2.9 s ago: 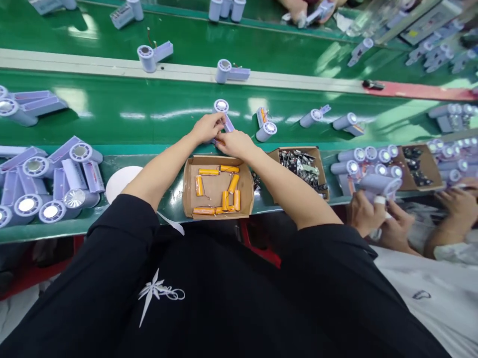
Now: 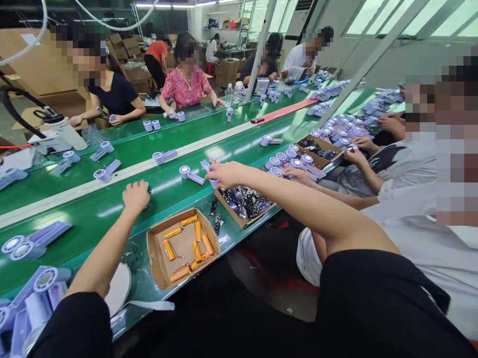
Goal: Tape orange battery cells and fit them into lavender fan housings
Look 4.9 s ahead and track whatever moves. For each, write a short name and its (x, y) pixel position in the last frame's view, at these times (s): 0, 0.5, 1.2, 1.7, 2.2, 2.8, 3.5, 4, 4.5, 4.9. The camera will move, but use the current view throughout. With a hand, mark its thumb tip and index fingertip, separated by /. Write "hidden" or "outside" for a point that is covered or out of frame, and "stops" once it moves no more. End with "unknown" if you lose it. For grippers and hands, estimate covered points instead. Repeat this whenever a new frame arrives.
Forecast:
white tape roll: (117, 288) (117, 288) (122, 287) (110, 306) (115, 290) (106, 289) (77, 330) stops
lavender fan housing: (145, 193) (143, 211) stops
lavender fan housing: (211, 174) (231, 193) (199, 210) (191, 209) stops
lavender fan housing: (190, 175) (197, 174) (149, 231) (149, 231) (149, 231) (149, 231) (148, 228) (147, 208) (149, 209) (141, 212)
orange battery cell: (170, 250) (170, 250) (170, 250) (170, 250) (170, 251) (145, 264) (171, 222) (158, 212) (152, 207) (147, 211)
left hand: (157, 189)/(151, 185) (191, 183)/(195, 175) (135, 285)/(130, 262) (128, 339)/(112, 322) (115, 319)/(118, 300) (105, 314)/(126, 287) (144, 253)/(151, 233) (147, 217)/(148, 214) (149, 204)/(151, 203) (144, 215)/(136, 204)
right hand: (218, 186)/(206, 180) (227, 202)/(215, 192) (203, 215)/(196, 216) outside/(155, 340) (176, 250)/(169, 256) (136, 286)/(147, 272) (168, 225)/(176, 205) (158, 212)/(160, 201) (157, 209)/(154, 206) (160, 217)/(155, 213)

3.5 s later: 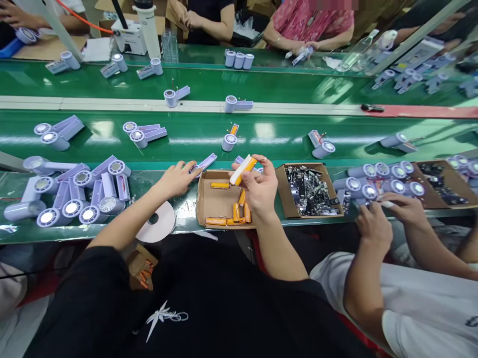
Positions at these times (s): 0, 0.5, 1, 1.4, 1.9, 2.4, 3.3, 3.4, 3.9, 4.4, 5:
white tape roll: (155, 221) (155, 221) (155, 221) (155, 221) (163, 211) (163, 185) (193, 193) (190, 190) (199, 205) (163, 199) (163, 199)
lavender fan housing: (202, 165) (202, 147) (203, 148) (206, 146) (229, 143) stops
lavender fan housing: (146, 136) (146, 136) (146, 136) (146, 136) (146, 136) (146, 136) (146, 136) (146, 136) (146, 136) (191, 132) (196, 147)
orange battery cell: (243, 170) (230, 152) (207, 147) (214, 147) (270, 145) stops
orange battery cell: (220, 185) (220, 185) (220, 185) (220, 185) (220, 185) (218, 184) (233, 187) (220, 192) (249, 179) (267, 165) (250, 162)
left hand: (188, 185)/(199, 171) (196, 155)/(197, 153) (202, 144)/(203, 144) (200, 151)/(194, 137) (152, 232)/(163, 217) (160, 211)/(157, 190) (183, 214)/(192, 202) (181, 211)/(190, 200) (185, 228)/(195, 207) (194, 143)/(193, 133) (191, 153)/(196, 153)
right hand: (243, 172)/(248, 156) (226, 154)/(229, 144) (208, 152)/(206, 148) (218, 161)/(212, 154) (195, 244)/(192, 228) (216, 192)/(212, 185) (224, 195)/(233, 194) (219, 205)/(223, 202) (258, 174)/(258, 165) (269, 167)/(278, 160) (250, 168)/(250, 154)

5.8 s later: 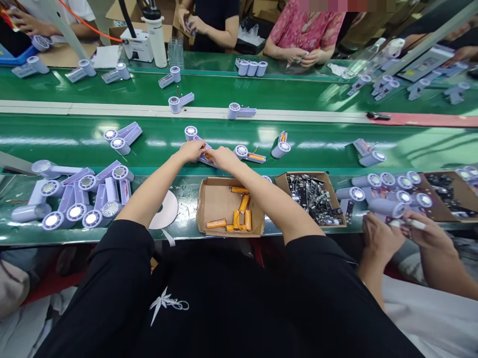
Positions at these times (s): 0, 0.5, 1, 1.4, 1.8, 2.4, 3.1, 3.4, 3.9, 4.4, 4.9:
white tape roll: (164, 209) (164, 209) (161, 206) (163, 197) (187, 197) (187, 199) (197, 203) (195, 204) (193, 206) (189, 212) (148, 200)
lavender fan housing: (205, 157) (207, 159) (219, 159) stops
orange battery cell: (210, 154) (217, 157) (228, 161) stops
orange battery cell: (216, 224) (216, 224) (216, 224) (216, 224) (216, 224) (212, 226) (226, 213) (235, 206) (221, 217) (250, 192) (260, 199)
left hand: (204, 152)/(204, 152) (208, 151)/(208, 151) (156, 226)/(166, 208) (161, 217)/(162, 201) (176, 216)/(179, 204) (183, 222)/(181, 201) (181, 223)/(195, 209) (179, 224)/(193, 210) (180, 225)/(194, 212) (188, 235)/(190, 219) (159, 214)/(153, 204)
right hand: (210, 162)/(206, 153) (206, 166)/(207, 159) (252, 219)/(246, 221) (207, 225)/(202, 221) (188, 259)/(198, 267) (217, 227)/(212, 224) unknown

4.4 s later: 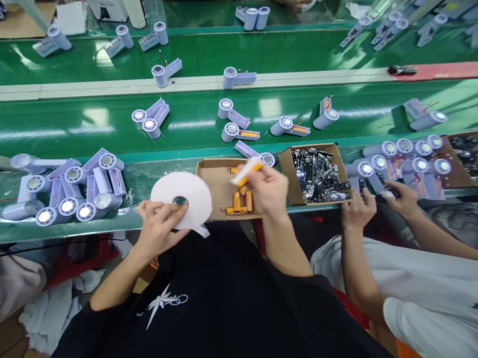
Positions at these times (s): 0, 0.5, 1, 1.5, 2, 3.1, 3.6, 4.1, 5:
white tape roll: (181, 201) (140, 191) (128, 191) (143, 185) (152, 183) stops
lavender fan housing: (156, 121) (156, 121) (156, 121) (156, 121) (156, 121) (196, 113) (211, 132) (213, 132) (216, 131)
orange battery cell: (247, 172) (258, 178) (253, 188) (258, 190) (256, 187) (268, 184) (269, 151) (236, 110) (222, 133)
left hand: (186, 222)/(186, 206) (155, 204)/(148, 194) (146, 207)/(137, 197) (158, 198)/(150, 188) (169, 193)/(159, 182) (194, 128)/(188, 118) (194, 142)/(202, 140) (204, 141)/(207, 140) (217, 129)/(217, 131)
right hand: (244, 174)/(242, 165) (258, 183)/(252, 172) (246, 193)/(245, 185) (247, 196)/(263, 188) (244, 195)/(255, 189) (248, 189)/(254, 181) (241, 167)/(247, 152) (221, 132)/(223, 118) (218, 143)/(217, 135)

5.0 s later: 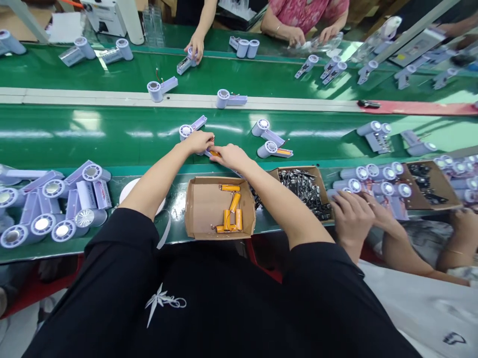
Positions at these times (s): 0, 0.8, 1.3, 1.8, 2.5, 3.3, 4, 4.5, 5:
white tape roll: (136, 195) (136, 195) (136, 195) (136, 195) (136, 195) (139, 196) (143, 198) (162, 200) (180, 209)
lavender fan housing: (267, 131) (267, 131) (267, 131) (276, 122) (272, 119) (268, 169) stops
lavender fan housing: (208, 152) (215, 152) (218, 152) (263, 144) stops
lavender fan housing: (192, 127) (192, 127) (192, 127) (194, 145) (195, 161) stops
orange battery cell: (214, 152) (220, 152) (223, 153) (254, 157) stops
orange battery cell: (226, 219) (226, 219) (226, 219) (226, 219) (226, 219) (226, 219) (226, 219) (224, 215) (214, 210)
left hand: (210, 144)/(210, 145) (217, 145)/(218, 145) (222, 145)/(223, 144) unknown
right hand: (211, 158)/(210, 150) (214, 155)/(215, 153) (223, 159)/(220, 154) (267, 128)/(271, 116) (275, 128)/(274, 124) (267, 175)/(269, 171) (193, 272)/(198, 268) (223, 219)/(216, 218) (205, 220)/(206, 211)

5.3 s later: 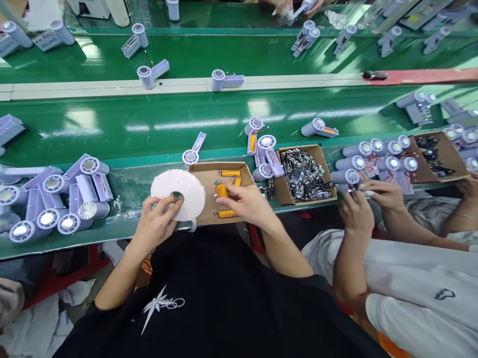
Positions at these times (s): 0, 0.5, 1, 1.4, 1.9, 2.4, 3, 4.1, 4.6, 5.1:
white tape roll: (178, 195) (183, 195) (141, 201) (144, 201) stops
lavender fan housing: (270, 151) (270, 151) (270, 151) (270, 151) (270, 151) (270, 151) (271, 150) (175, 135) (181, 134) (186, 134)
orange battery cell: (222, 191) (217, 197) (275, 182) (249, 195) (251, 199) (251, 200) (250, 198) (220, 167) (188, 127) (189, 131)
left hand: (171, 213)/(184, 199) (180, 214)/(192, 199) (150, 218)/(147, 202) (199, 181)/(205, 183) (258, 174)/(257, 172) (246, 172)/(251, 178) (264, 156)/(269, 157) (166, 137)/(169, 136) (178, 127)/(178, 127) (182, 127)/(184, 126)
right hand: (212, 200)/(214, 196) (209, 200)/(206, 187) (287, 176)/(275, 168) (257, 190)/(251, 183) (262, 195)/(253, 187) (260, 194)/(251, 186) (260, 192)/(250, 185) (217, 167)/(219, 154) (184, 132)/(184, 126) (187, 135)/(188, 129)

